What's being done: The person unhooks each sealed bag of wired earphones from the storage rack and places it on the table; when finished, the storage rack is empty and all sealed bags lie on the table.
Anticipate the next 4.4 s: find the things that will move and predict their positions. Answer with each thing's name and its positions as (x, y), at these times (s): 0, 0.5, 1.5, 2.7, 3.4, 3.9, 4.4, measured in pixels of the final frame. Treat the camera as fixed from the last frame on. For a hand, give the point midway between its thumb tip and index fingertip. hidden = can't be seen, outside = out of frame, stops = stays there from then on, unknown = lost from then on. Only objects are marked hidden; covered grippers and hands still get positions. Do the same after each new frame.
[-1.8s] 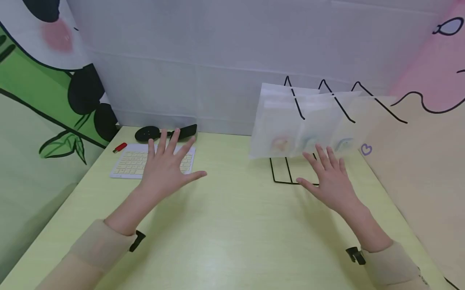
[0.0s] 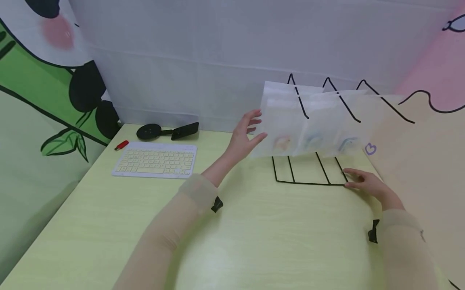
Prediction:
sealed bag with pink earphones: (284, 127) (284, 128) (280, 135) (278, 137) (278, 136) (276, 141) (269, 143)
left hand: (257, 122) (259, 121) (258, 127) (257, 130) (253, 133) (255, 136) (248, 135)

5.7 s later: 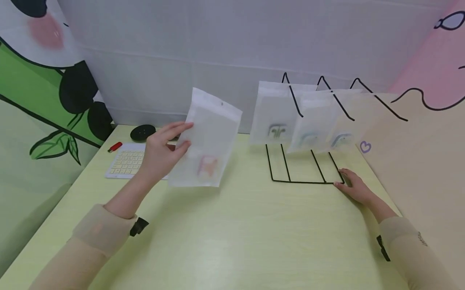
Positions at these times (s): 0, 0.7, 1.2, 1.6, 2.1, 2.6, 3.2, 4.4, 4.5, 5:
sealed bag with pink earphones: hidden (214, 145) (222, 152) (219, 156) (218, 157) (220, 158) stops
left hand: (187, 135) (198, 134) (203, 139) (204, 143) (204, 146) (201, 152) (200, 148) (256, 121) (257, 118) (260, 115)

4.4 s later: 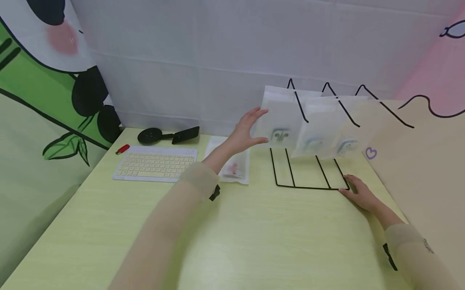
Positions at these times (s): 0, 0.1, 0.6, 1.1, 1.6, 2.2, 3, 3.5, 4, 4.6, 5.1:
sealed bag with black earphones: (282, 118) (282, 118) (282, 119) (284, 122) (281, 124) (280, 127) (281, 132) (281, 137) (279, 143) (276, 149) (259, 152)
left hand: (261, 125) (263, 122) (265, 119) (269, 121) (268, 120) (263, 123) (260, 136) (261, 142) (261, 144) (259, 149) (242, 152)

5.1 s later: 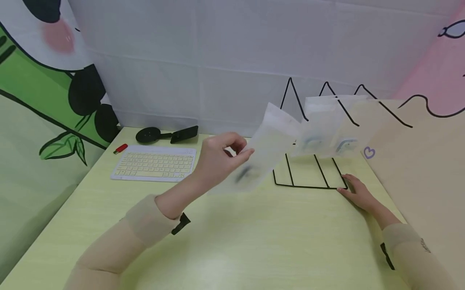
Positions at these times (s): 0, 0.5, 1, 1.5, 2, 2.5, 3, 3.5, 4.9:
sealed bag with black earphones: (259, 151) (237, 159) (221, 166) (191, 183) (157, 197) (141, 210) (126, 225) (118, 231) (118, 225)
left hand: (241, 152) (215, 153) (195, 163) (170, 173) (136, 180) (121, 189) (110, 198) (105, 209) (121, 185)

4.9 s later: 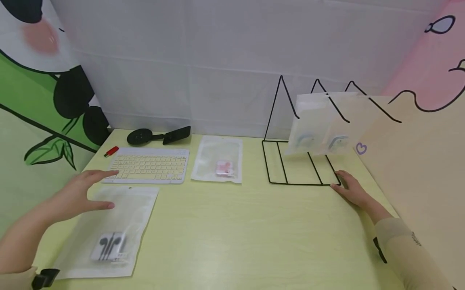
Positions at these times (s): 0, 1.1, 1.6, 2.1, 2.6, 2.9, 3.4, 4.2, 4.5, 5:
sealed bag with blue earphones: (312, 126) (312, 126) (312, 126) (312, 126) (311, 127) (312, 127) (311, 128) (312, 132) (312, 135) (314, 137)
left hand: (112, 189) (237, 156) (269, 145) (283, 132) (286, 130) (289, 132) (291, 135) (286, 135) stops

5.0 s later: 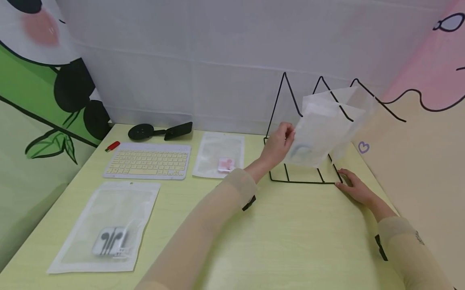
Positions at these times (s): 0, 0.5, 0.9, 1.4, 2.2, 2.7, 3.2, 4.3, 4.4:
sealed bag with blue earphones: (318, 135) (319, 136) (319, 140) (322, 139) (324, 143) (322, 148) (314, 160) (256, 165) (251, 166)
left hand: (287, 132) (288, 132) (291, 138) (294, 143) (298, 153) (299, 160) (291, 170) (240, 168) (235, 167)

